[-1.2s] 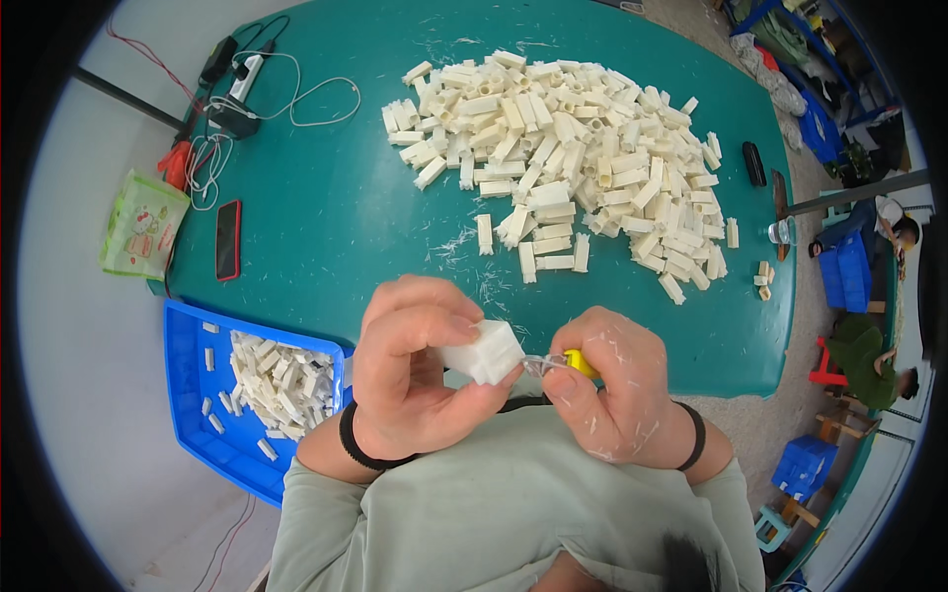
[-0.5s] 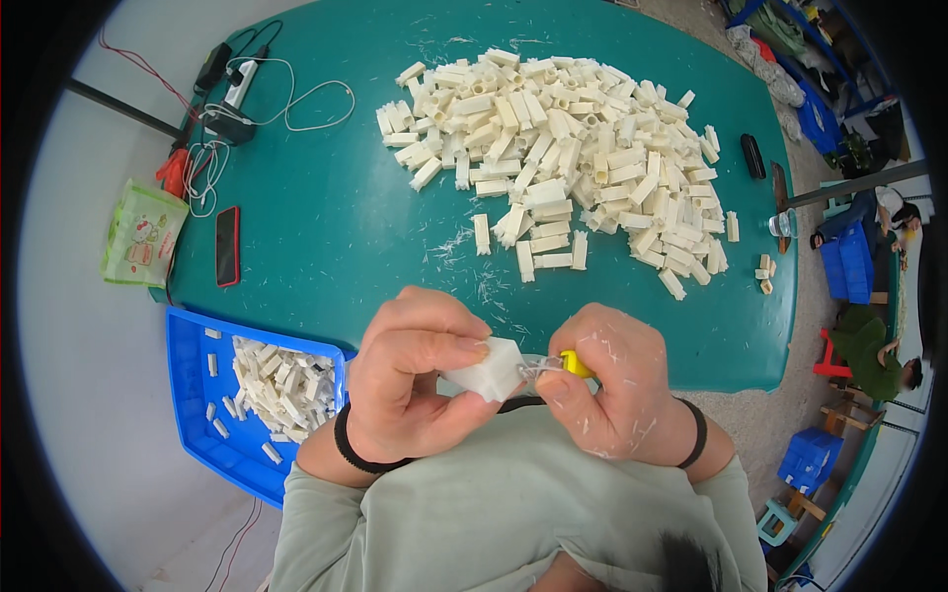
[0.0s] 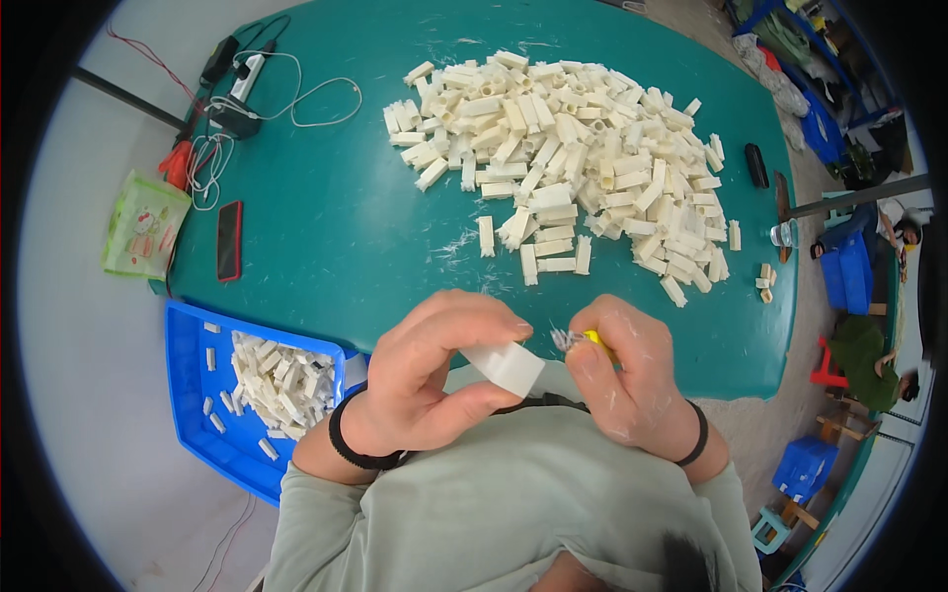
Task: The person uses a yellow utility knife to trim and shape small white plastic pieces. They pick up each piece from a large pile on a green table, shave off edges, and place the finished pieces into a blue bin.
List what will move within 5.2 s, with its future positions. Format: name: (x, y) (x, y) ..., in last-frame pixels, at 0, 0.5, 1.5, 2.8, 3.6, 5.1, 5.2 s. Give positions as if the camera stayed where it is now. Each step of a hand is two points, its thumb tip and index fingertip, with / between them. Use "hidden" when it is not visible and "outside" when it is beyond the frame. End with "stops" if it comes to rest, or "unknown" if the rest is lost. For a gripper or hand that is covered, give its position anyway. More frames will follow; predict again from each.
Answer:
white rectangular plastic piece: (507, 366) (512, 376) (497, 356) (491, 348) (497, 391) (507, 335) (508, 335)
yellow utility knife: (591, 340) (582, 351) (579, 358) (574, 360) (589, 322) (603, 326) (604, 326)
left hand: (522, 398)/(514, 333) (521, 386)/(521, 340) (511, 373)/(493, 326) (515, 383)/(493, 313) (503, 443)/(520, 367) (511, 339)/(516, 302) (512, 339)/(517, 302)
right hand: (554, 355)/(574, 346) (533, 380)/(558, 351) (538, 376)/(567, 356) (539, 380)/(563, 359) (557, 331)/(582, 327) (547, 343)/(559, 320) (548, 343)/(558, 318)

